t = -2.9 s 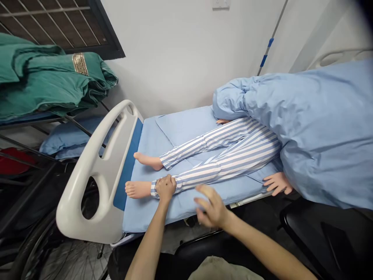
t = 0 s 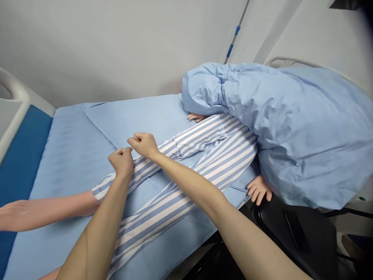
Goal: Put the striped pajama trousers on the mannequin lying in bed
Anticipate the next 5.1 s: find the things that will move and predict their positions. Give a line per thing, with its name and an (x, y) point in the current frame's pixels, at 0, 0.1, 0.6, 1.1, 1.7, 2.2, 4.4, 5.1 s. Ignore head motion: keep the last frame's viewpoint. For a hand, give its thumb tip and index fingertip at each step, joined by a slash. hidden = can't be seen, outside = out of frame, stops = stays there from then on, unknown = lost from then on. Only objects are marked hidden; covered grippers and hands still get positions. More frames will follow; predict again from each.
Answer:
blue and white striped pajama trousers: (184, 171) (185, 171) (187, 171) (187, 165) (191, 164) (192, 170) (191, 169) (195, 170)
left hand: (128, 145)/(126, 151) (129, 145)/(126, 150) (140, 136)/(137, 141) (167, 131)/(166, 138) (192, 119)/(192, 127) (164, 117)/(164, 128) (172, 123)/(168, 129) (124, 156)/(120, 166)
right hand: (131, 140)/(139, 145) (135, 141)/(142, 146) (158, 137)/(160, 141) (171, 127)/(176, 131) (197, 115)/(197, 119) (187, 124)/(189, 132) (213, 108)/(212, 117) (135, 142)/(143, 145)

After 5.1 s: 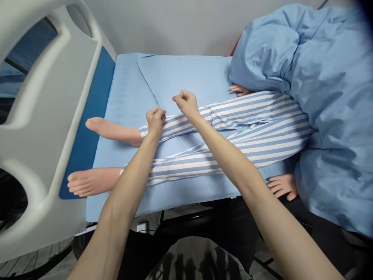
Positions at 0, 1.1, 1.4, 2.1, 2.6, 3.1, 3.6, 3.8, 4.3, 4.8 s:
left hand: (164, 109)/(160, 115) (234, 90)/(233, 93) (230, 94)/(230, 97) (185, 132)/(180, 137) (149, 152)/(148, 158) (188, 145)/(188, 151) (219, 140)/(219, 145) (216, 141)/(217, 146) (252, 138)/(252, 143) (249, 140)/(250, 145)

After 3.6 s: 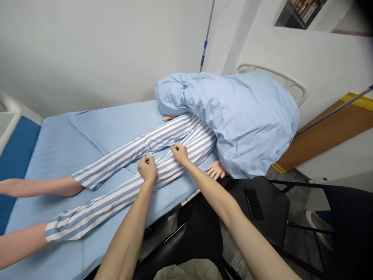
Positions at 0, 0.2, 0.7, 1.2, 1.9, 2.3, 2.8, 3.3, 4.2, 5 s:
left hand: (152, 155)/(153, 159) (152, 157)/(154, 161) (177, 145)/(178, 149) (178, 147)/(179, 151) (117, 171)/(118, 176) (100, 195)/(102, 198) (98, 193)/(99, 198) unknown
right hand: (173, 143)/(177, 148) (186, 135)/(189, 140) (188, 137)/(191, 142) (195, 128)/(198, 132) (197, 134)/(198, 136) (197, 134)/(198, 137) (123, 170)/(129, 172) (124, 171)/(130, 173) (149, 161)/(152, 164) (173, 141)/(174, 147)

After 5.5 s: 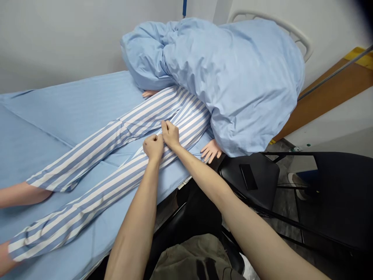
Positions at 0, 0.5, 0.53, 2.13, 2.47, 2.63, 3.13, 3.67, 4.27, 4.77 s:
left hand: (157, 135)/(158, 142) (158, 138)/(157, 144) (158, 139)/(157, 145) (56, 197)/(61, 202) unknown
right hand: (162, 121)/(162, 130) (178, 104)/(179, 113) (179, 105)/(180, 113) (186, 109)/(188, 113) (111, 146)/(119, 150) (78, 178)/(91, 179) (86, 169)/(98, 173) (127, 149)/(134, 154) (131, 147)/(139, 154) (151, 134)/(157, 139)

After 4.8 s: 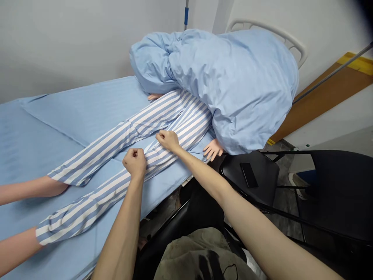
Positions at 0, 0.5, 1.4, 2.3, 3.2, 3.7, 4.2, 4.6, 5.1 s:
left hand: (138, 151)/(141, 153) (156, 136)/(160, 139) (162, 127)/(166, 128) unknown
right hand: (157, 133)/(162, 138) (159, 126)/(163, 134) (174, 117)/(180, 122) (185, 112)/(190, 116) (191, 108)/(195, 111) (190, 111)/(192, 114) (145, 138)/(151, 141) (86, 178)/(89, 180) (82, 183)/(87, 179)

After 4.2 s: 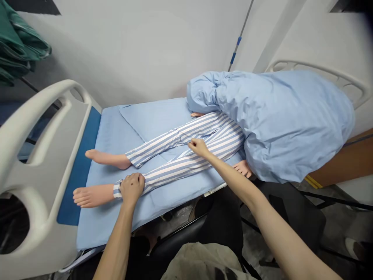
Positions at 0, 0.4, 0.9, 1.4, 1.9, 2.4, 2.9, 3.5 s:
left hand: (141, 176)/(141, 180) (140, 177)/(142, 180) (139, 155)/(139, 149) (140, 157)/(136, 149) (135, 159)/(131, 151) stops
right hand: (190, 144)/(193, 148) (146, 162)/(147, 164) (143, 165)/(145, 164) (145, 165)/(147, 164) (145, 164)/(147, 163) (146, 161)/(149, 159) (146, 164)/(149, 163) (146, 167)/(145, 166)

